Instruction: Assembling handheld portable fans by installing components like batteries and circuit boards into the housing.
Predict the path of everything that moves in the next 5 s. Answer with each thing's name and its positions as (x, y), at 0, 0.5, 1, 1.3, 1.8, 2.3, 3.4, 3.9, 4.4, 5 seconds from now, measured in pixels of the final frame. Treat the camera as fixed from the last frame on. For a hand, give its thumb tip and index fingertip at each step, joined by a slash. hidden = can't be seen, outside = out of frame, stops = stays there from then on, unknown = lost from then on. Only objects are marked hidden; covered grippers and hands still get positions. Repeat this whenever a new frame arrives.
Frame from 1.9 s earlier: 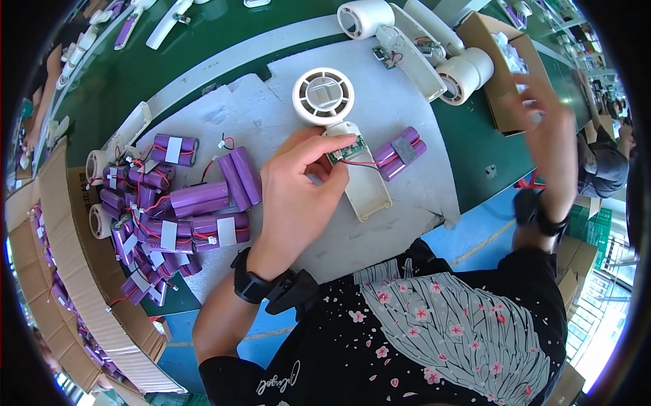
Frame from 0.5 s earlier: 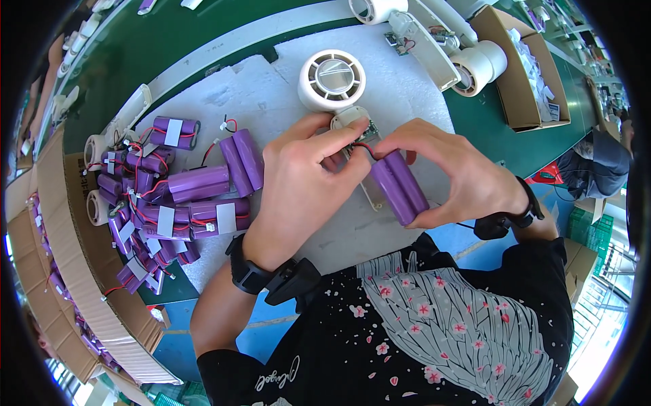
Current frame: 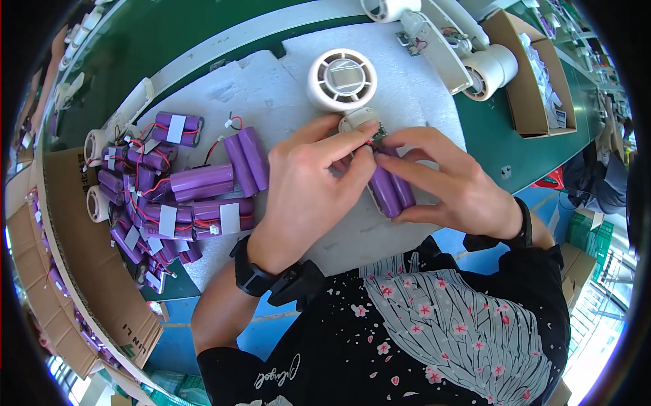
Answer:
white handheld fan housing: (356, 120) (315, 138) (339, 123) (354, 131) (332, 131) outside stops
purple battery pack: (391, 187) (382, 183) (378, 182) (388, 194) (371, 197) outside stops
white handheld fan housing: hidden hidden hidden hidden hidden hidden outside (331, 10) (389, 39) (392, 39)
white handheld fan housing: hidden hidden hidden hidden hidden hidden outside (412, 106) (429, 157) (426, 163)
left hand: (360, 150)/(373, 123) (381, 160)/(385, 126) (379, 182)/(375, 124) (380, 183)/(376, 130) (377, 184)/(375, 129) (361, 170)/(339, 103) (376, 162)/(364, 114) (371, 164)/(359, 109) (372, 164)/(361, 112) (370, 167)/(363, 117)
right hand: (404, 219)/(386, 167) (415, 203)/(408, 173) (396, 203)/(387, 152) (377, 175)/(377, 149) (403, 205)/(380, 164) outside outside (434, 108)/(409, 62) (465, 154)/(454, 123) (459, 152)/(453, 121)

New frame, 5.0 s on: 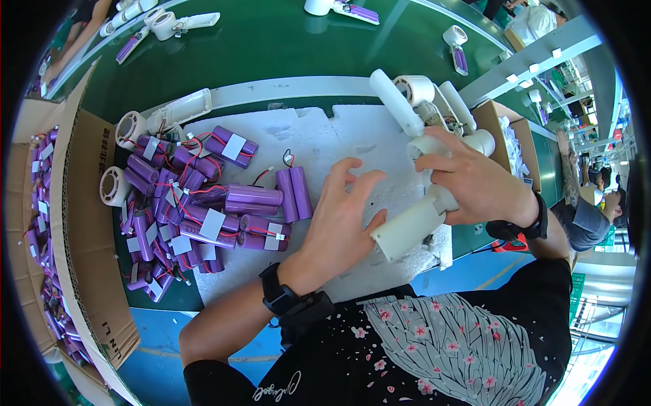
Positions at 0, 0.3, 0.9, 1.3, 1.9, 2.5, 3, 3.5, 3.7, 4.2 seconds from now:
white handheld fan housing: (409, 122) (398, 132) (398, 131) (437, 97) (411, 125) stops
white handheld fan housing: (419, 218) (415, 226) (411, 225) (440, 209) (419, 212) (462, 213) (379, 181) (386, 172) (391, 174) (392, 172)
white handheld fan housing: (182, 24) (182, 24) (182, 24) (182, 24) (182, 24) (182, 24) (182, 24) (182, 24) (227, 7) (212, 42)
left hand: (379, 216)/(382, 177) (380, 218)/(383, 179) (381, 218)/(384, 179) (378, 219)/(380, 182) (376, 225)/(384, 182) (398, 219)/(394, 180) (394, 207)/(360, 146) (390, 218)/(390, 176) (395, 220)/(397, 182) (390, 210)/(393, 179)
right hand: (445, 211)/(443, 187) (437, 221)/(435, 196) (437, 221)/(433, 196) (462, 205)/(460, 177) (442, 219)/(441, 190) (446, 222)/(429, 177) (406, 178)/(369, 147) (306, 14)/outside (299, 18)/(302, 3) outside

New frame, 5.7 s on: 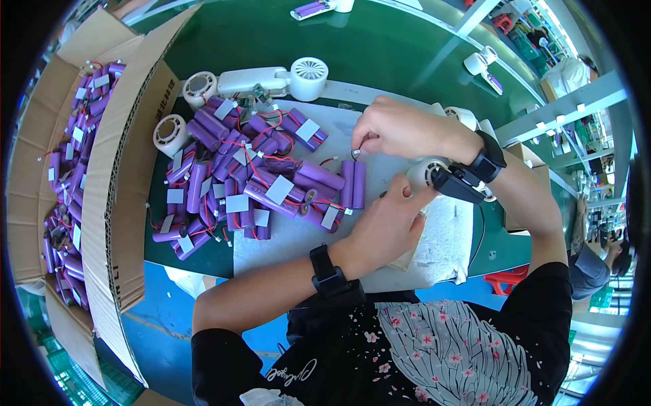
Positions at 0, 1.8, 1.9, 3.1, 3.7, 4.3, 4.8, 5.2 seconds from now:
purple battery pack: (353, 184) hidden hidden hidden (444, 219) (452, 215) (452, 217) (443, 221)
left hand: (418, 219)/(436, 187) (391, 223)/(404, 208) (389, 223)/(404, 209) (407, 218)/(414, 208) (415, 220)/(421, 209) (416, 205)/(412, 203) (410, 210)/(409, 201) (402, 212)/(406, 198)
right hand: (366, 155)/(362, 151) (409, 226)/(413, 220) (409, 226)/(413, 220) (421, 223)/(423, 211) (416, 221)/(426, 171) (425, 211)/(424, 203) (423, 214)/(423, 208) (417, 217)/(416, 209)

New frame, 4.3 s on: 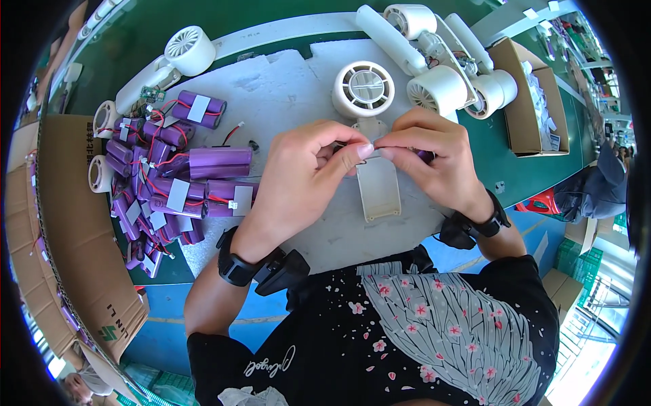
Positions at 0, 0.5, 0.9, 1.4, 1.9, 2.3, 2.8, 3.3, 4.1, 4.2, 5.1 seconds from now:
purple battery pack: (423, 154) (423, 157) (412, 165) hidden hidden hidden hidden hidden (406, 153) stops
small green circuit board: hidden hidden hidden (344, 148) (346, 148) (350, 147) (352, 147) (355, 147) (362, 148) (365, 144) (375, 143)
left hand: (366, 149)/(365, 147) (363, 157)/(357, 145) (356, 160)/(357, 141) (349, 170)/(358, 135) (351, 174)/(354, 135) (349, 170)/(355, 136) (347, 173)/(354, 138) (349, 171)/(359, 137) (343, 166)/(368, 126) (348, 163)/(368, 124) (350, 159)/(362, 135)
right hand: (387, 152)/(381, 142) (385, 157)/(383, 149) (380, 161)/(373, 152) (380, 163)/(372, 155) (375, 170)/(366, 163) (383, 168)/(366, 159) (380, 167)/(366, 161) (376, 166)/(369, 160) (376, 162)/(377, 144) (374, 158)/(378, 131) (375, 158)/(369, 127)

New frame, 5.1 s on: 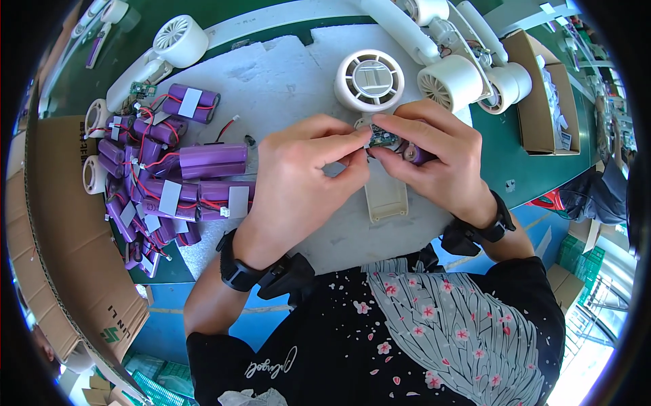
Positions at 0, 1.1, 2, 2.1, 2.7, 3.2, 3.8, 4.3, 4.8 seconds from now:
white handheld fan housing: (376, 124) (375, 124) (376, 126) (379, 126) (380, 121) (370, 131) (368, 132) (361, 132) (363, 128)
purple battery pack: (417, 152) (426, 161) (421, 152) (420, 150) (431, 154) (409, 157) (404, 157) (397, 156) (413, 151)
small green circuit board: (382, 138) (376, 147) (382, 150) (385, 149) (380, 140) (372, 147) (370, 148) (361, 147) (366, 144)
left hand: (355, 155)/(368, 129) (362, 165)/(374, 125) (351, 148)/(377, 128) (351, 150)/(385, 133) (367, 157)/(386, 130) (355, 166)/(370, 141) (350, 165)/(367, 140) (346, 163)/(361, 139) (347, 158)/(358, 133)
right hand: (382, 153)/(376, 120) (388, 157)/(384, 135) (387, 153)/(391, 126) (389, 155)/(392, 123) (440, 181)/(431, 149) (430, 182)/(436, 174) (422, 177)/(424, 168) (414, 172)/(421, 160) (518, 149)/(515, 120)

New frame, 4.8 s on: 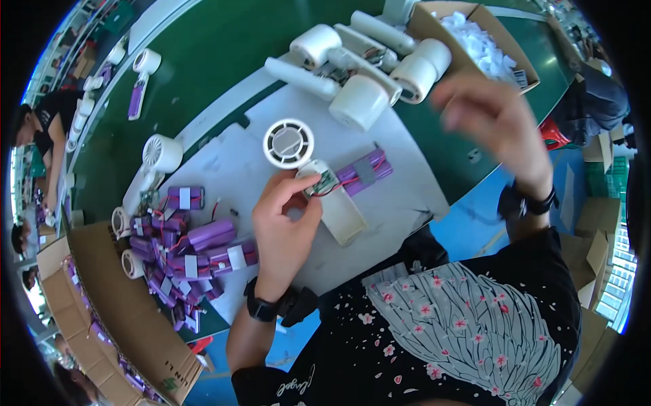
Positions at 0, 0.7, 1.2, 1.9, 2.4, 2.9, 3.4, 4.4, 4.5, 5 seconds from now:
purple battery pack: (364, 172) (377, 212) (381, 204) (366, 220) (358, 217) (358, 213) (359, 212) (350, 208) stops
left hand: (312, 199)/(312, 177) (320, 197)/(320, 171) (325, 193)/(323, 171) (322, 193)/(326, 168) (318, 195)/(326, 169) (319, 197)/(328, 171) (322, 203)/(326, 170) (333, 214)/(320, 170) (336, 215)/(323, 167) (339, 213)/(325, 169)
right hand: (449, 125)/(435, 99) (388, 227)/(336, 186) (402, 240)/(346, 178) (383, 244)/(339, 195) (375, 234)/(338, 199) (379, 234)/(350, 206) (380, 229)/(351, 205) (374, 226)/(336, 188) (375, 229)/(331, 188) (375, 231)/(329, 197)

